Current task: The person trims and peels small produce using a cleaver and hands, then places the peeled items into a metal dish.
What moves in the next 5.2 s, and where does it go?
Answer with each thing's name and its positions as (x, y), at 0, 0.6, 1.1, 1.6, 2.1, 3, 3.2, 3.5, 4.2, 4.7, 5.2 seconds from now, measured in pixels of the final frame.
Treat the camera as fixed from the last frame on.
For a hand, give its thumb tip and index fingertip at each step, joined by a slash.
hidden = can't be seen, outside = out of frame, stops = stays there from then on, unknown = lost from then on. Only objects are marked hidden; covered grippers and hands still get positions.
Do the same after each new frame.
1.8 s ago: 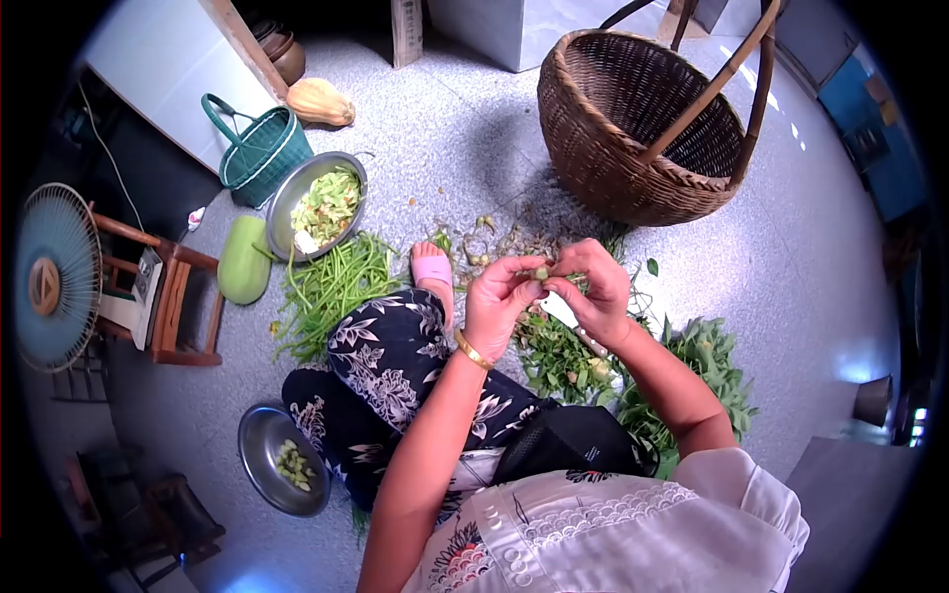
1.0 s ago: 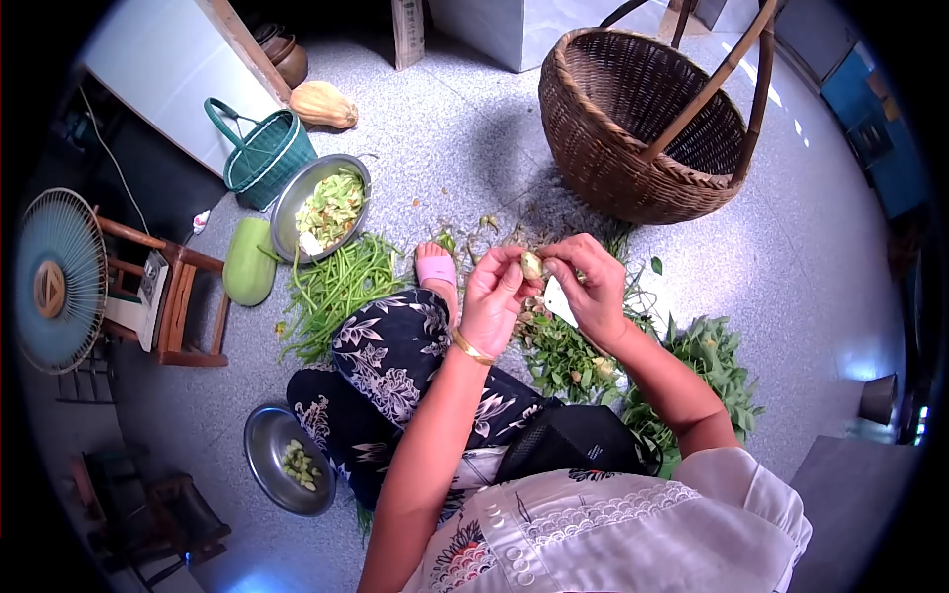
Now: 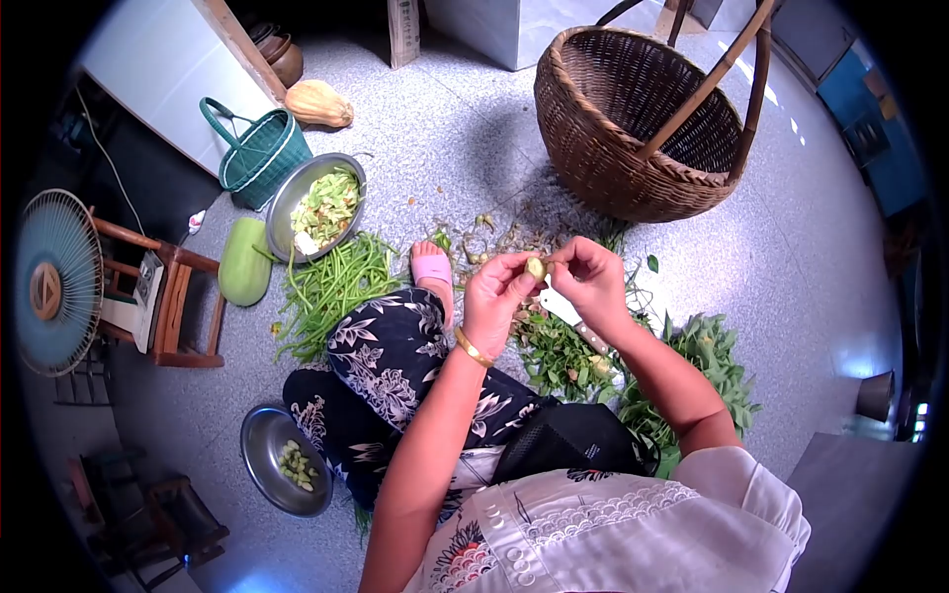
small pale garlic-like bulb: (535, 268) (528, 266) (529, 270) (526, 276) (508, 252) (471, 248) (483, 254) (497, 261) (506, 262) stops
steel cleaver: (562, 307) (562, 307) (562, 307) (562, 307) (569, 301) (589, 282) (577, 267) (514, 306) (505, 314) (501, 315) (510, 299)
left hand: (534, 276)/(534, 259) (518, 266)/(519, 250) (529, 277)/(521, 259) (514, 265)/(526, 260) (505, 264)/(504, 239) (469, 257)/(465, 244) (481, 263)/(474, 249) (481, 266)/(491, 260) (479, 259)/(493, 250) (482, 258)/(493, 254) (492, 277)/(491, 257)
right hand: (552, 267)/(556, 270) (550, 257)/(547, 250) (550, 281)/(551, 270) (548, 275)/(556, 280) (583, 336)/(586, 328) (592, 313)/(593, 310) (591, 301)/(588, 280) (551, 296)/(540, 268) (545, 305)/(536, 278) (544, 309)/(535, 277) (551, 301)/(543, 266)

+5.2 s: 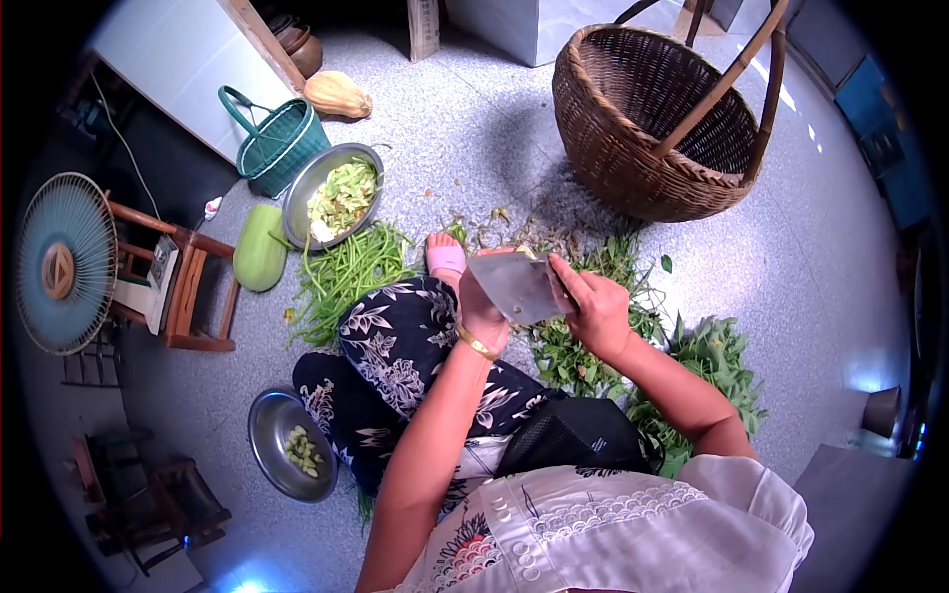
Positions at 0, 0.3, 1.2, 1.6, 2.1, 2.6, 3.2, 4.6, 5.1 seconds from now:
small pale garlic-like bulb: (525, 252) (535, 264) (550, 276) (554, 281) (542, 263) (545, 268) (541, 260) stops
steel cleaver: (522, 288) (539, 267) (586, 208) (579, 208) (575, 204) (562, 202) (576, 193) (558, 199) (537, 196)
left hand: (506, 266)/(506, 248) (536, 279)/(524, 253) (552, 288)/(544, 269) (553, 295)/(550, 273) (539, 273)/(533, 258) (545, 281)/(539, 265) (530, 266)/(533, 249) (537, 269)/(529, 253) (539, 273)/(531, 257)
right hand: (563, 294)/(556, 258) (580, 279)/(578, 258) (566, 276)/(570, 260) (571, 282)/(572, 266) (557, 271)/(564, 257) (555, 274)/(555, 250) (557, 259)/(562, 236) (547, 266)/(553, 243) (547, 271)/(552, 225)

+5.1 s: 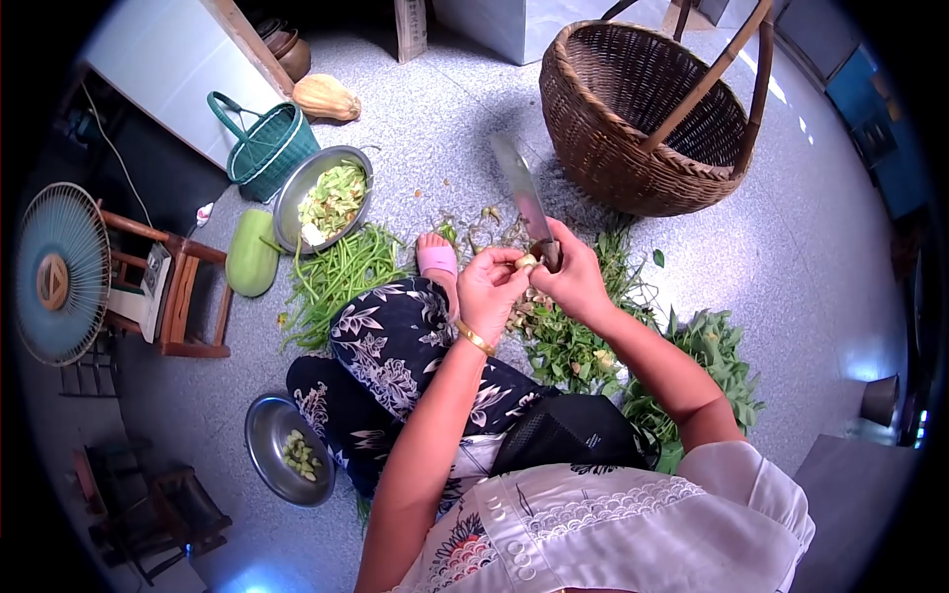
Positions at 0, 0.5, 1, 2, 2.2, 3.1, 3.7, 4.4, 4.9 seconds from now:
small pale garlic-like bulb: (525, 261) (529, 258) (527, 264) (543, 274) (547, 282) (277, 417) hidden hidden (286, 416)
steel cleaver: (523, 193) (545, 184) (537, 191) (533, 213) (547, 209) (542, 257) (541, 267) (553, 280) (553, 280)
small green garlic-like bulb: (487, 250) (487, 250) (487, 250) (487, 250) (487, 250) (487, 250) (487, 250) (500, 242) (509, 236)
left hand: (527, 270)/(520, 254) (519, 261)/(522, 247) (530, 273)/(532, 252) (535, 281)/(548, 268) (535, 284)/(550, 275) (276, 417)/(273, 414) (244, 355)/(245, 348) (375, 205)/(383, 203) (468, 229)/(464, 215)
right hand: (535, 268)/(540, 221) (547, 255)/(543, 229) (550, 261)/(543, 233) (564, 277)/(551, 240) (573, 275)/(561, 239) (565, 288)/(567, 273) (571, 299)/(573, 276) (487, 275)/(480, 265) (504, 255)/(509, 243)

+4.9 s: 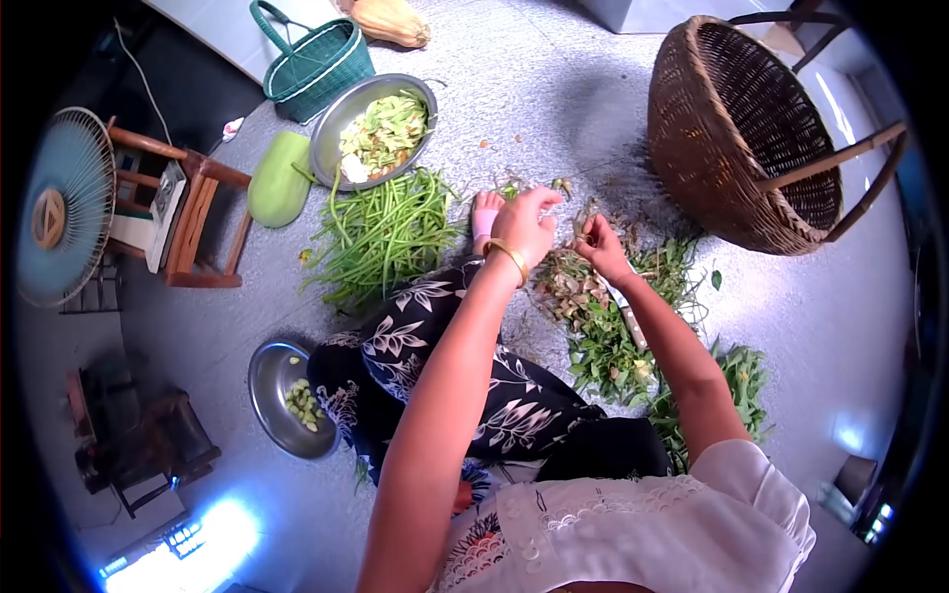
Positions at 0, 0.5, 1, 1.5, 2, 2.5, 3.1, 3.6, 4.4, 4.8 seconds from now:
steel cleaver: (620, 301) (620, 301) (624, 279) (627, 286) (679, 308) (655, 336) (663, 343) (661, 358) (669, 295) (702, 298)
small green garlic-like bulb: (587, 225) (586, 250) (588, 216) (616, 203) (648, 274) (666, 306) (666, 302) (669, 309) (656, 299) (612, 254)
left hand: (555, 217)/(554, 198) (585, 260)/(574, 244) (590, 222)/(594, 223) (610, 201)/(620, 208) (651, 274)/(660, 274) (662, 312)/(667, 309) (660, 315)/(659, 301) (659, 307)/(664, 308) (658, 302)/(668, 286) (618, 264)/(617, 246)
right hand: (577, 246)/(586, 234) (593, 267)/(591, 254) (610, 303)/(614, 295) (637, 321)/(653, 310) (675, 345)/(681, 329) (675, 362)/(687, 336) (687, 367)/(699, 342) (689, 366)/(701, 347) (669, 332)/(664, 334) (693, 340)/(701, 320)

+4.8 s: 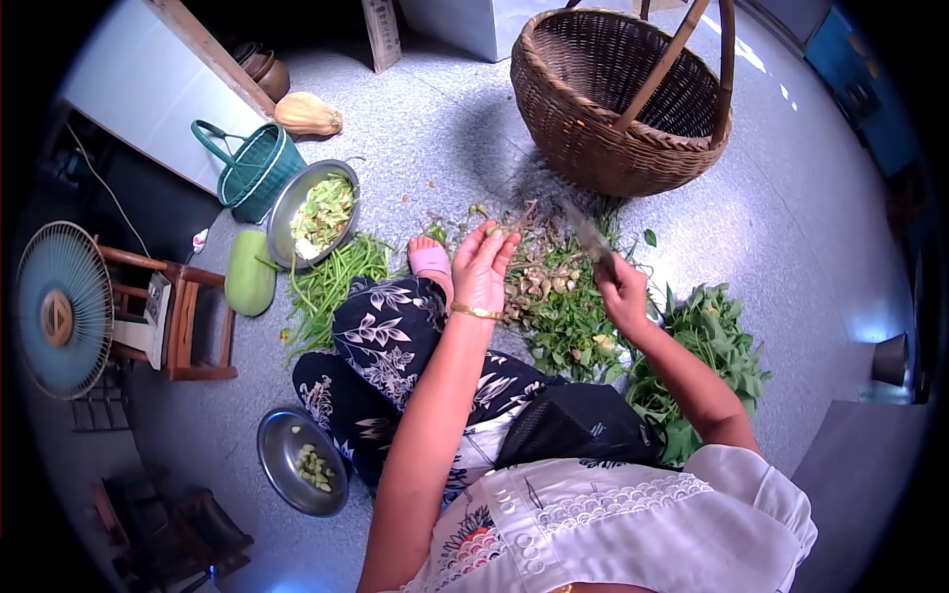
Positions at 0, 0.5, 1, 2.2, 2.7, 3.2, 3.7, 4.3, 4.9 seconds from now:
steel cleaver: (587, 234) (532, 259) (571, 246) (578, 300) stops
small green garlic-like bulb: (494, 231) (528, 240) (544, 254) (531, 248) (535, 251) (539, 243) stops
left hand: (495, 234)/(493, 223) (515, 243)/(519, 235) (545, 259)/(546, 244) (541, 261)/(524, 240) (543, 264)/(528, 242) (544, 257)/(526, 234) (531, 251)/(522, 234) (533, 257)/(520, 240) (532, 257)/(520, 243)
right hand: (599, 274)/(596, 253) (567, 280)/(560, 246) (591, 285)/(589, 270) (550, 245)/(549, 245) (554, 245)/(554, 248) (553, 242)/(549, 239) stops

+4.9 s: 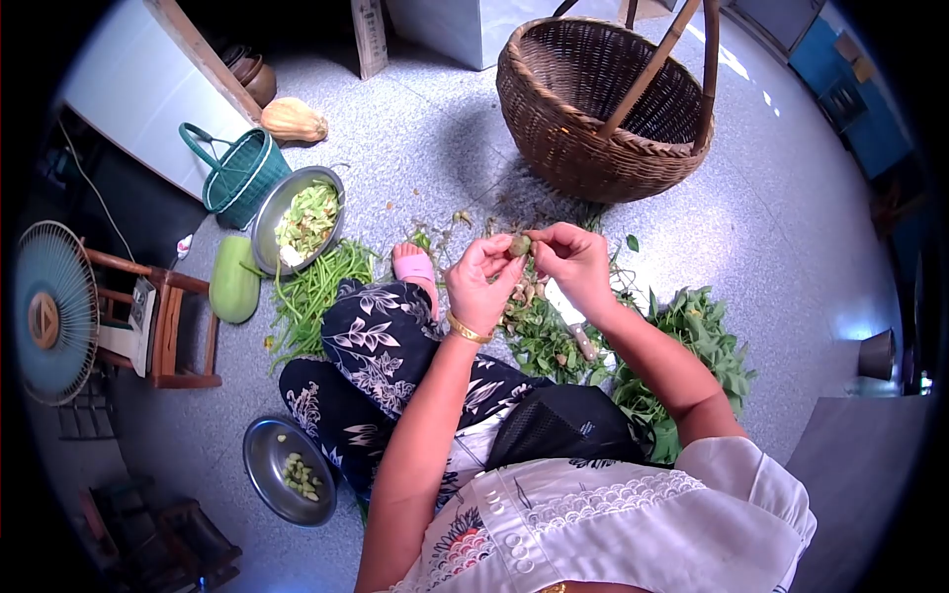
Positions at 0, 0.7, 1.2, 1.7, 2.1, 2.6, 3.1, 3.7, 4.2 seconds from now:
right hand: (534, 245)/(530, 242) (540, 242)/(535, 243) (539, 245)/(535, 247) (546, 243)/(546, 247) (537, 244)/(539, 247) (557, 241)/(562, 246) (533, 258)/(532, 252) (537, 257)/(541, 254) (536, 260)/(541, 253)

